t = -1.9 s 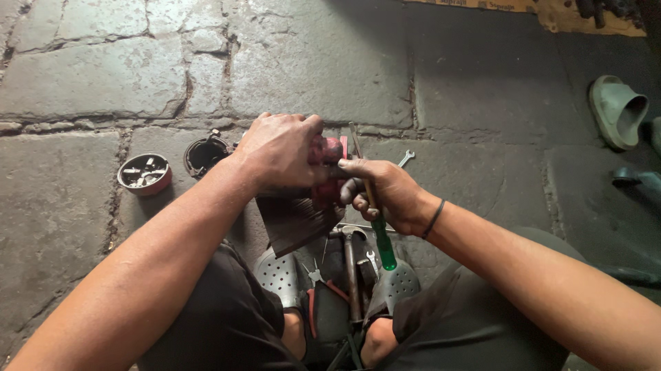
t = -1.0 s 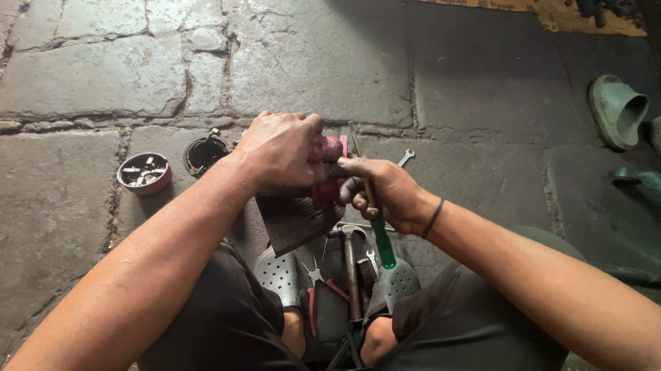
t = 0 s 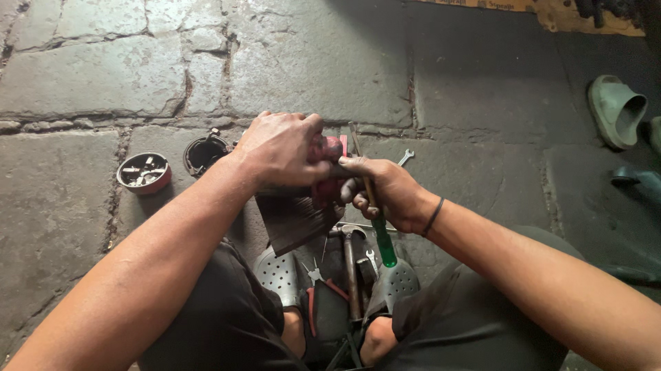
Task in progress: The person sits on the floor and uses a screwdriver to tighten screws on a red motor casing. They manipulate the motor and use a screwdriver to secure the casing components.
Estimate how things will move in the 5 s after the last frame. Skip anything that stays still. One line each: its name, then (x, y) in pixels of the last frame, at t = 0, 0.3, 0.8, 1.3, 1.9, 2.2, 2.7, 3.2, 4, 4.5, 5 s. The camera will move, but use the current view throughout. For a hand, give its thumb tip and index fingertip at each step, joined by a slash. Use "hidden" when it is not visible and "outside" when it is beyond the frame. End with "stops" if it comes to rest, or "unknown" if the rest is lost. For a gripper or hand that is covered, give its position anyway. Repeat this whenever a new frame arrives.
right hand: (347, 159)/(342, 174) (347, 160)/(342, 172) (346, 160)/(343, 173) (345, 160)/(342, 174) (347, 160)/(344, 174) (345, 160)/(342, 175) (346, 159)/(343, 176) (347, 159)/(342, 173) (349, 159)/(343, 175) (361, 146)/(336, 169) (349, 161)/(349, 174)

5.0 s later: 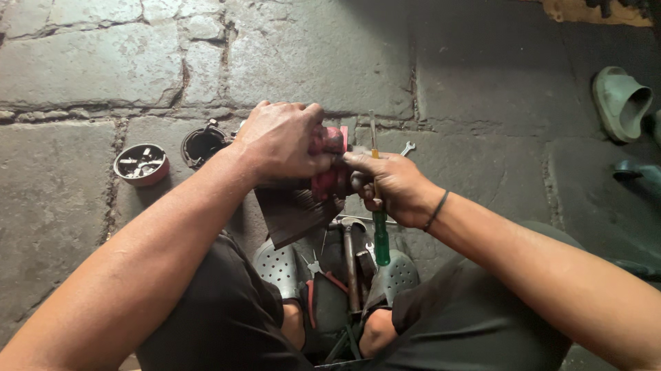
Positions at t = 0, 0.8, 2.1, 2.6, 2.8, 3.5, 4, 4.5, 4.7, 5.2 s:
red motor with dark nose cone: (318, 162) (320, 163) hidden hidden hidden (349, 171) stops
screwdriver with green handle and yellow shaft: (377, 193) (376, 187) (464, 307) (456, 309) (456, 311) (545, 242) (450, 131) (429, 178) (428, 189) (422, 191)
small metal screw: hidden (331, 158) (460, 279) (477, 276) stops
right hand: (350, 155)/(350, 168) (343, 157)/(341, 168) (455, 288)/(456, 297) (452, 294)/(449, 296) (453, 294)/(448, 298) (568, 245)/(564, 239) (461, 157)/(449, 116) (445, 195)/(421, 176) (444, 203)/(419, 184) (440, 204)/(415, 186)

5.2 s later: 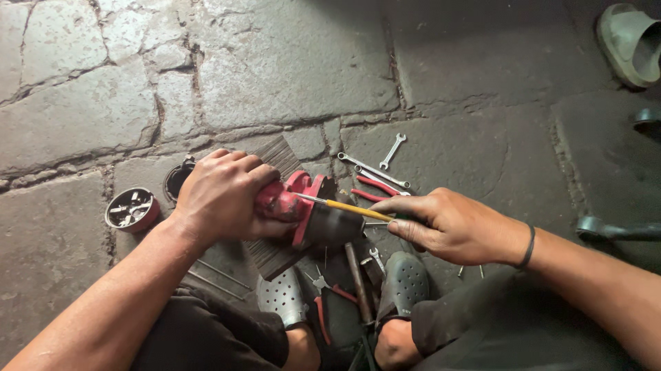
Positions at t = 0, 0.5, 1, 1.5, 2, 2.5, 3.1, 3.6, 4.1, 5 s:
screwdriver with green handle and yellow shaft: (372, 214) (372, 206) (376, 219) (372, 217) (371, 209) (373, 201) (379, 202) (373, 201) (379, 194) (382, 202)
left hand: (288, 226)/(264, 186) (289, 228)/(269, 180) (289, 227)/(266, 184) (291, 229)/(267, 185) (291, 222)/(264, 184) (292, 216)/(264, 180) (291, 215)/(262, 179) (290, 214)/(260, 181) (291, 207)/(259, 180) (297, 214)/(266, 181)
right hand: (392, 229)/(366, 208) (392, 226)/(374, 198) (396, 231)/(365, 217) (388, 223)/(374, 232) (379, 211)/(382, 230) (373, 207)/(388, 203) (394, 206)/(369, 201) (381, 215)/(362, 192) (383, 204)/(365, 194) (395, 218)/(366, 197)

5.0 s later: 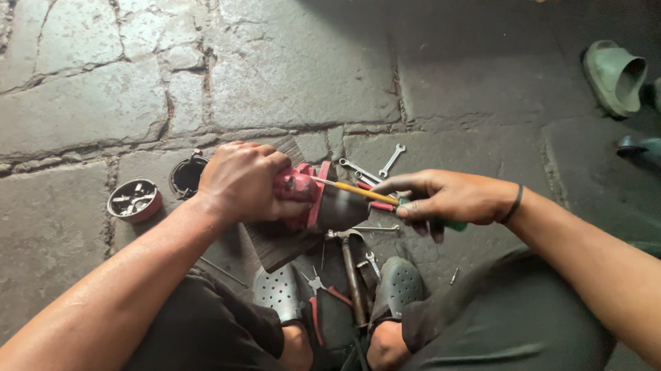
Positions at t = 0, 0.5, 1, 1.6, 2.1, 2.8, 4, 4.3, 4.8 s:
screwdriver with green handle and yellow shaft: (388, 200) (383, 202) (395, 204) (386, 193) (381, 186) (383, 176) (381, 175) (380, 170) (380, 180)
right hand: (401, 215)/(372, 196) (417, 227)/(371, 189) (415, 222)/(378, 200) (405, 212)/(380, 194) (413, 200)/(377, 174) (414, 190)/(392, 164) (400, 189)/(386, 170) (397, 184)/(385, 165) (400, 193)/(382, 177)

